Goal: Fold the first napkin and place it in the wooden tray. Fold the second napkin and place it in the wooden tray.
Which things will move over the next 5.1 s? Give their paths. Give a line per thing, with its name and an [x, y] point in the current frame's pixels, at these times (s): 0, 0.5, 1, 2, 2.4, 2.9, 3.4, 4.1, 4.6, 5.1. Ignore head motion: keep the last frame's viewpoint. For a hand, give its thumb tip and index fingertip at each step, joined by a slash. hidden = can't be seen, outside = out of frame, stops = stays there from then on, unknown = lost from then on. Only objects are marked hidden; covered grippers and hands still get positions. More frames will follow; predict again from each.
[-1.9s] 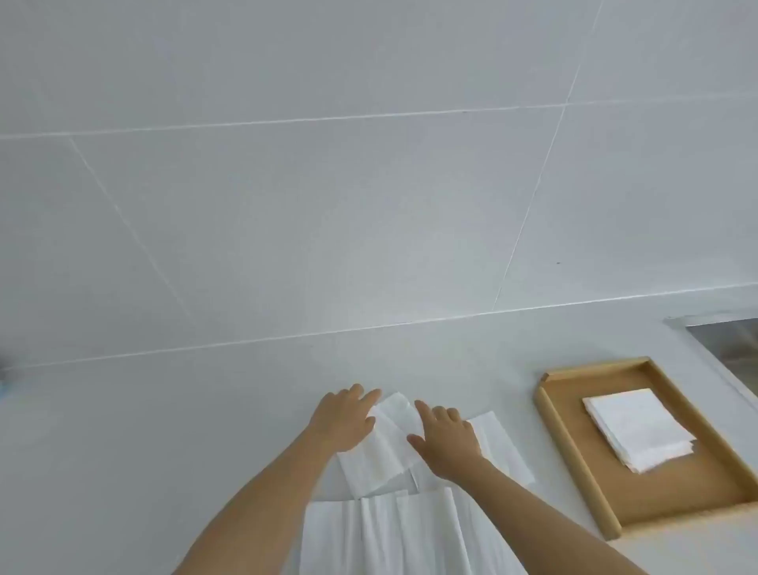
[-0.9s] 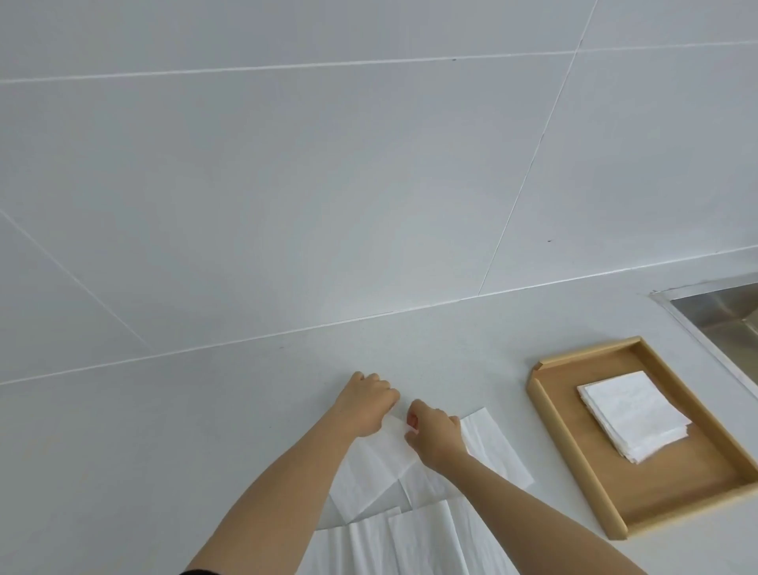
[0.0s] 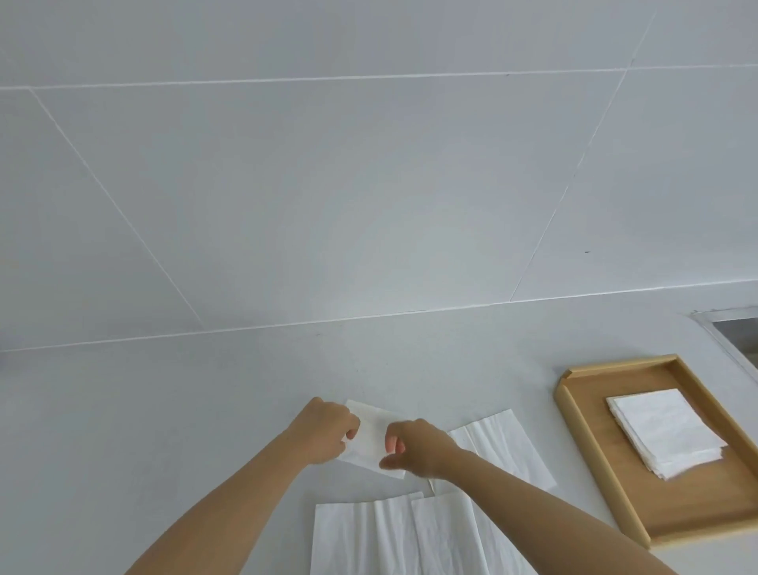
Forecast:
white paper napkin: [372, 440] [375, 440] [376, 435] [499, 385] [661, 393] [665, 420] stops
left hand: [342, 426]/[349, 423] [356, 413]/[357, 386] [343, 416]/[347, 414] [455, 376]/[457, 344] [625, 398]/[610, 358] [640, 430]/[615, 396] [632, 415]/[611, 376] [483, 446]/[477, 397] [483, 420]/[510, 402] [489, 403]/[493, 403]
right hand: [381, 456]/[386, 445] [400, 421]/[405, 396] [405, 428]/[404, 426] [540, 379]/[533, 377] [701, 384]/[671, 370] [703, 406]/[668, 392] [683, 395]/[661, 371] [543, 440]/[543, 386] [519, 456]/[531, 436] [530, 428]/[524, 429]

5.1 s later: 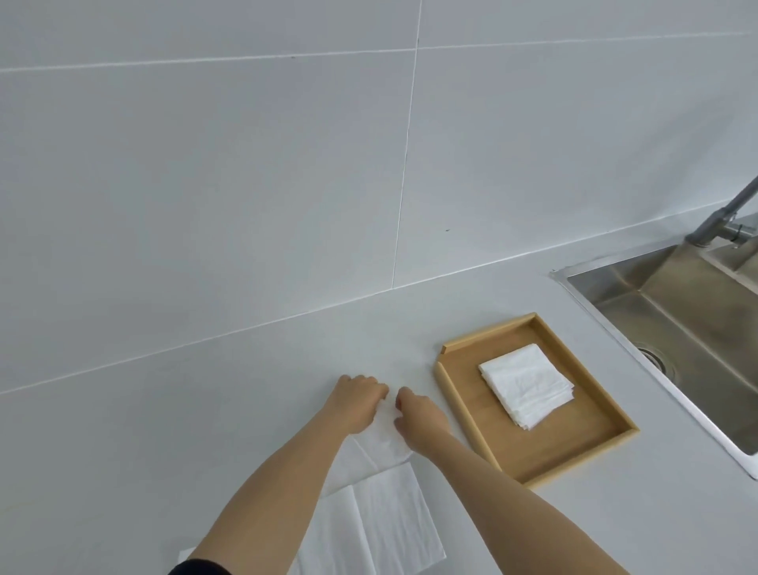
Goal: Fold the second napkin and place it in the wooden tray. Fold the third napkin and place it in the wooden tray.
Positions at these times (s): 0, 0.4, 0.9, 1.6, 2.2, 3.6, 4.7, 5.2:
white paper napkin: [371, 445] [342, 429] [326, 451] [332, 454] [367, 379] [527, 377] stops
left hand: [368, 395]/[376, 393] [333, 367]/[339, 376] [302, 445]/[306, 425] [318, 430]/[319, 418] [335, 370]/[317, 352] [497, 378]/[489, 368] [350, 519]/[329, 460] [326, 549]/[298, 501]
right hand: [407, 412]/[402, 414] [382, 377]/[369, 379] [329, 448]/[340, 440] [363, 436]/[361, 431] [393, 360]/[402, 347] [546, 367]/[529, 362] [396, 493]/[383, 424] [331, 537]/[317, 479]

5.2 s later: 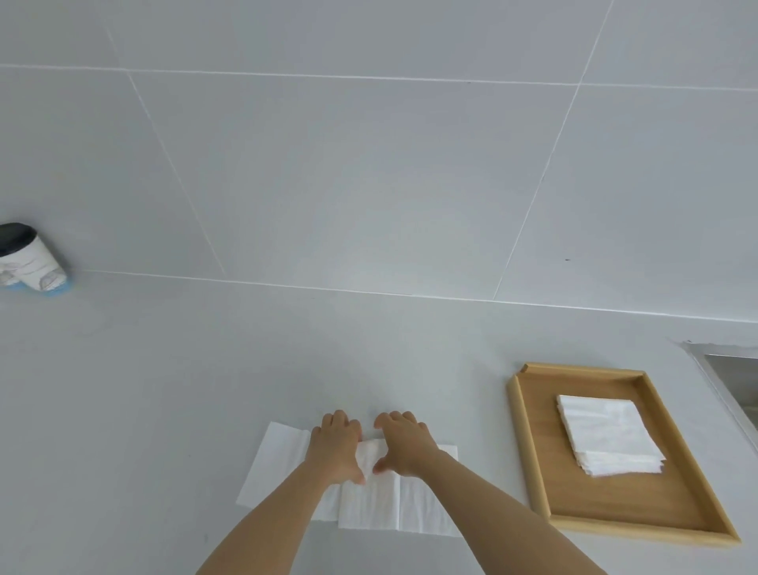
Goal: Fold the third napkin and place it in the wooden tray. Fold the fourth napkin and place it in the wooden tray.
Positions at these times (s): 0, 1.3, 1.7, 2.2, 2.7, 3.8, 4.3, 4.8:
white paper napkin: [399, 488] [442, 455] [443, 456] [444, 461] [480, 416] [598, 427] [608, 430] [608, 430]
left hand: [366, 474]/[357, 430] [418, 447]/[425, 447] [425, 438]/[414, 399] [418, 452]/[406, 427] [444, 406]/[432, 385] [566, 423]/[562, 397] [482, 397]/[475, 359] [320, 438]/[317, 394]
right hand: [374, 466]/[377, 421] [483, 433]/[470, 430] [464, 435]/[460, 395] [461, 447]/[461, 422] [498, 397]/[508, 381] [646, 430]/[627, 409] [532, 395]/[542, 349] [377, 438]/[390, 381]

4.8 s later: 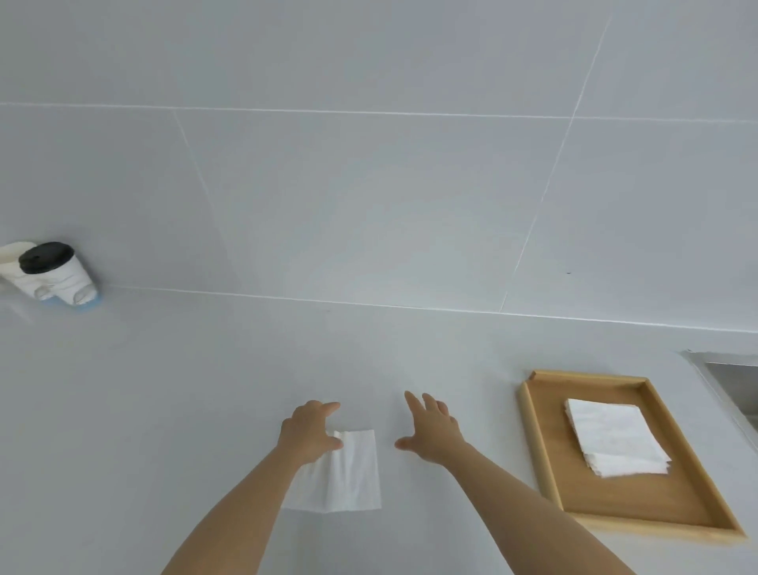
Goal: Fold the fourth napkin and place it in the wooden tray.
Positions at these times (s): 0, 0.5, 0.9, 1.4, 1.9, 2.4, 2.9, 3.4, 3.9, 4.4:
white paper napkin: [335, 473] [335, 473] [332, 491] [326, 453] [332, 469] [337, 471] [340, 455] [447, 376] [582, 403] [601, 430]
left hand: [341, 440]/[337, 399] [293, 489]/[274, 455] [285, 463]/[292, 458] [296, 427]/[299, 418] [314, 493]/[310, 476] [307, 467]/[300, 442] [315, 445]/[314, 433] [415, 373]/[411, 357] [556, 403]/[552, 377] [588, 433]/[575, 398]
right hand: [395, 439]/[406, 387] [318, 454]/[320, 407] [322, 443]/[312, 406] [341, 404]/[336, 409] [349, 473]/[352, 459] [351, 446]/[347, 414] [355, 447]/[358, 433] [461, 365]/[483, 352] [623, 406]/[610, 385] [647, 444]/[632, 419]

